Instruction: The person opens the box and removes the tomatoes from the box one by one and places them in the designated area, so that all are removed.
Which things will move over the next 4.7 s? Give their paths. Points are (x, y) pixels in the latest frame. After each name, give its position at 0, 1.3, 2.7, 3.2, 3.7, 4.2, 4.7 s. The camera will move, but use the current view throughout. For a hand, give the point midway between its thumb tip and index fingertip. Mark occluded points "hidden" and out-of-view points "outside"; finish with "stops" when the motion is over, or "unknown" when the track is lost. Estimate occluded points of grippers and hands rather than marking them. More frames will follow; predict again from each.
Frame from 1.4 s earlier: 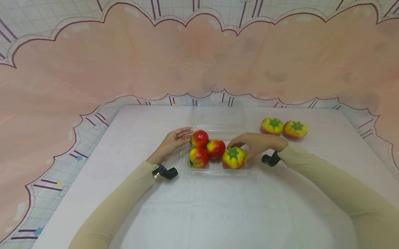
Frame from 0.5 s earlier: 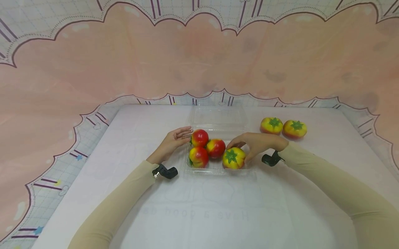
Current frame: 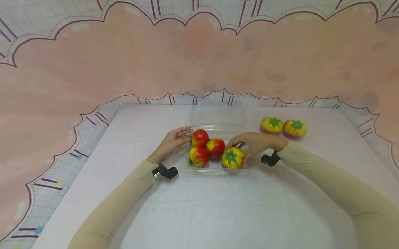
red and yellow tomato: (233, 158) (234, 157) (237, 152) (241, 145) (247, 135) (254, 128) (266, 122)
right hand: (229, 157) (230, 154) (233, 150) (238, 143) (244, 134) (253, 128) (265, 121)

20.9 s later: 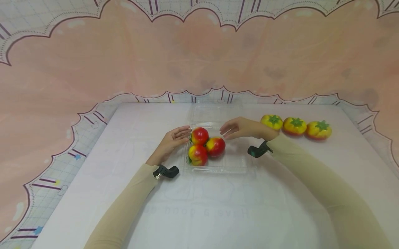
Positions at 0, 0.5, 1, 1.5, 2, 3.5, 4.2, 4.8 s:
right hand: (219, 136) (216, 138) (214, 141) (213, 141) (213, 143) (215, 148) stops

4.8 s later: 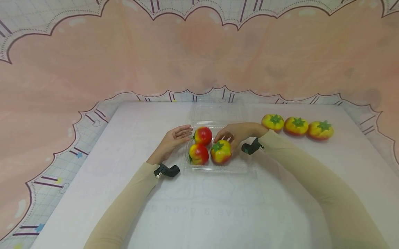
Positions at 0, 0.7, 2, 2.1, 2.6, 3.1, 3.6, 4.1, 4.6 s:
red and yellow tomato: (221, 152) (221, 149) (221, 148) (221, 148) (221, 146) (222, 145) (221, 143) (223, 142) (224, 140)
right hand: (217, 148) (216, 147) (217, 145) (216, 145) (217, 144) (217, 143) (217, 141) (218, 140) (220, 138)

